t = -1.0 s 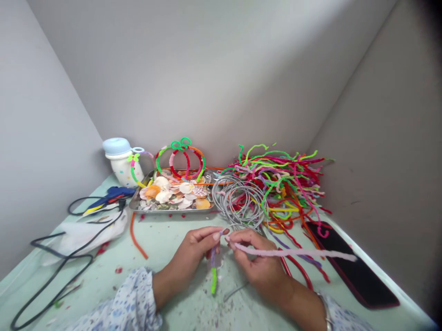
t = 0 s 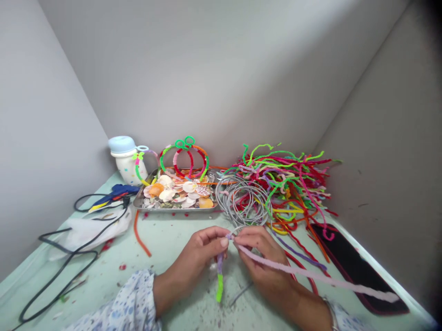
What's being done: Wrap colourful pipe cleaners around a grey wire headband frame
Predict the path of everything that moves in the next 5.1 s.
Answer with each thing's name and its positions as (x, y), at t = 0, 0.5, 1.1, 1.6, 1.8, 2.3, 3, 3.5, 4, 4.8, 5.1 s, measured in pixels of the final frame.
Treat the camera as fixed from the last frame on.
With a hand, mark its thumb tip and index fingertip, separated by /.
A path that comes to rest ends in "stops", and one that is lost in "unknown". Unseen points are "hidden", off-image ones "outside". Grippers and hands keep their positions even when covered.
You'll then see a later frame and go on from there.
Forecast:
grey wire headband with green and purple wrapping: (220, 261) (224, 265) (224, 266) (224, 265) (223, 264) (224, 264) (223, 265) (219, 268) (236, 247) (238, 252) (218, 260)
pale pink pipe cleaner: (304, 273) (306, 285) (305, 287) (304, 288) (295, 293) (295, 291) (297, 290) (298, 301) (326, 279) (332, 236) (329, 212)
left hand: (230, 241)/(234, 238) (234, 247)/(237, 240) (236, 248)/(238, 239) (237, 247)/(239, 241) (236, 246)/(238, 239) (238, 245)/(237, 238) (236, 247)/(236, 242) (236, 249)/(234, 246) (239, 250)/(236, 251) (239, 252)/(240, 256) (236, 256)/(241, 262)
right hand: (241, 244)/(236, 243) (245, 245)/(238, 245) (247, 246)/(239, 245) (246, 248)/(240, 245) (246, 249)/(240, 246) (246, 249)/(241, 245) (246, 248)/(241, 245) (250, 251)/(242, 250) (249, 253)/(242, 250) (250, 255)/(243, 255) (248, 255)/(242, 257)

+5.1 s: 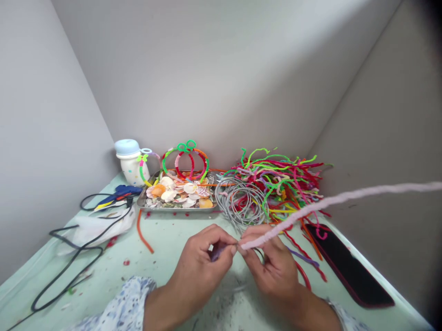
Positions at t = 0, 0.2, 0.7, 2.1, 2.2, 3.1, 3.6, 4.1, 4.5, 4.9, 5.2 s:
grey wire headband with green and purple wrapping: (218, 251) (219, 250) (222, 251) (228, 267) (228, 268) (227, 264) (230, 251) (230, 252) (229, 257) stops
pale pink pipe cleaner: (314, 207) (269, 197) (248, 204) (253, 198) (252, 199) (254, 204) (254, 203) (250, 203) (246, 209) (244, 209) (240, 218)
left hand: (234, 247)/(239, 253) (233, 247)/(238, 254) (237, 249)/(241, 255) (239, 252)/(246, 281) (237, 255)/(246, 283) (238, 252)/(239, 278) (244, 256)/(242, 255) (243, 255)/(241, 255) (242, 260)/(240, 263) (238, 260)/(242, 262) (237, 262)/(242, 266)
right hand: (245, 246)/(240, 247) (241, 245)/(240, 249) (243, 236)/(244, 246) (241, 250)/(241, 261) (242, 252)/(241, 263) (241, 247)/(242, 256) (245, 237)/(246, 248) (242, 236)/(243, 249) (241, 243)/(245, 257) (241, 243)/(243, 255) (241, 249)/(244, 259)

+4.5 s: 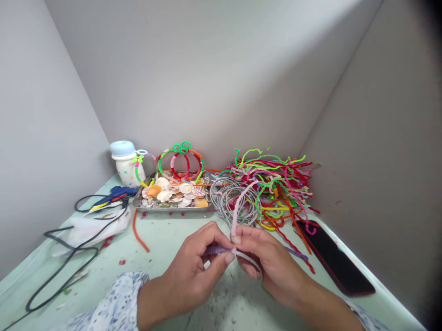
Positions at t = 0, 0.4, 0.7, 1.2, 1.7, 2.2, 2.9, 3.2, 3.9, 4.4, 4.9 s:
grey wire headband with green and purple wrapping: (221, 250) (221, 249) (222, 251) (223, 254) (225, 256) (224, 268) (222, 258) (223, 259) (230, 258) (231, 255) (231, 250)
pale pink pipe cleaner: (237, 206) (236, 206) (232, 214) (230, 220) (242, 215) (243, 198) (292, 220) (284, 211) (304, 243) (301, 235) (287, 198)
left hand: (233, 253)/(231, 255) (229, 253)/(233, 255) (228, 255)/(232, 258) (227, 259)/(234, 263) (232, 262)/(235, 260) (226, 259)/(228, 298) (222, 254)/(234, 285) (224, 260)/(237, 288) (225, 260)/(228, 282) (226, 259)/(225, 275) (229, 254)/(227, 273)
right hand: (232, 238)/(236, 250) (232, 238)/(234, 248) (232, 243)/(235, 252) (232, 244)/(238, 255) (237, 252)/(241, 261) (230, 262)/(230, 271) (237, 256)/(235, 260) (238, 256)/(236, 260) (237, 258)/(237, 263) (237, 253)/(236, 258) (237, 252)/(235, 254)

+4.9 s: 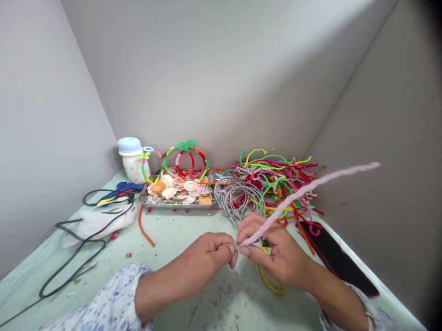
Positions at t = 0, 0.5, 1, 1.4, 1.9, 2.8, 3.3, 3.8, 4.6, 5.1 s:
grey wire headband with green and purple wrapping: (236, 246) (237, 244) (228, 241) (237, 240) (237, 245) (237, 244) (230, 241) (230, 234) (225, 237) (226, 237)
pale pink pipe cleaner: (294, 197) (269, 193) (278, 193) (275, 194) (260, 196) (252, 198) (241, 204) (241, 201) (250, 203) (257, 204)
left hand: (234, 250)/(232, 268) (241, 250)/(237, 274) (240, 245)/(240, 251) (237, 241)/(241, 248) (237, 242)/(242, 253) (239, 244)/(240, 250) (235, 240)/(230, 249) (234, 235)/(233, 242) (231, 237)/(232, 244) (228, 240)/(232, 246)
right hand: (241, 248)/(240, 250) (239, 240)/(240, 248) (241, 235)/(240, 237) (240, 231)/(241, 234) (239, 231)/(241, 238) (236, 229)/(241, 240) (241, 225)/(243, 232) (245, 238)/(232, 233) (245, 242)/(233, 238) (244, 242)/(236, 242)

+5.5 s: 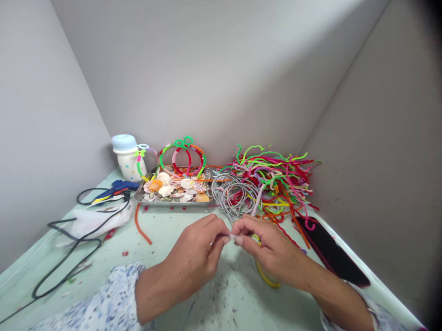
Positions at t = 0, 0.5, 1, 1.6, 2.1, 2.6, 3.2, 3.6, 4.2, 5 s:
grey wire headband with green and purple wrapping: (227, 236) (225, 237) (229, 236) (228, 234) (228, 233) (220, 225) (219, 212) (227, 226) (229, 226) (228, 232)
pale pink pipe cleaner: (257, 203) (231, 238) (231, 236) (230, 234) (229, 233) (233, 249) (239, 273) (248, 280) (246, 275) (248, 287)
left hand: (225, 238)/(229, 244) (228, 240)/(229, 246) (229, 238)/(228, 250) (228, 235)/(228, 245) (226, 232)/(224, 242) (219, 218)/(216, 229) (218, 214)/(215, 222) (228, 227)/(224, 236) (227, 224)/(227, 239) (230, 229)/(228, 240)
right hand: (237, 237)/(233, 240) (237, 238)/(234, 241) (235, 237)/(232, 238) (234, 234)/(231, 237) (233, 232)/(232, 233) (230, 238)/(223, 228) (240, 239)/(242, 260) (236, 225)/(226, 223) (239, 223)/(230, 223) (239, 240)/(227, 240)

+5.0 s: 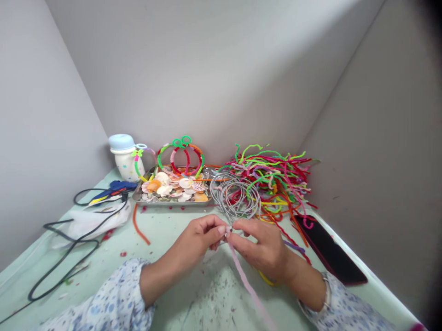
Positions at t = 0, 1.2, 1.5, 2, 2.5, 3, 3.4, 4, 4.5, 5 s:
grey wire headband with green and purple wrapping: (227, 231) (227, 234) (226, 235) (225, 235) (223, 241) (224, 245) (226, 247) (229, 243) (231, 224) (209, 238)
pale pink pipe cleaner: (247, 285) (299, 213) (268, 192) (243, 191) (238, 193) (237, 198) (235, 199) (241, 184) (292, 185) (272, 203)
left hand: (229, 228)/(227, 238) (229, 230)/(228, 240) (228, 231)/(228, 240) (231, 236)/(229, 244) (231, 241)/(230, 245) (233, 245)/(230, 251) (232, 250)/(231, 254) (234, 245)/(236, 243) (235, 243)/(233, 261) (228, 235)/(224, 251)
right hand: (238, 239)/(226, 239) (238, 234)/(231, 234) (234, 232)/(231, 231) (233, 231)/(238, 238) (235, 234)/(239, 243) (235, 239)/(241, 249) (237, 241)/(241, 250) (242, 234)/(246, 246) (250, 226)/(246, 230) (235, 244)/(229, 248)

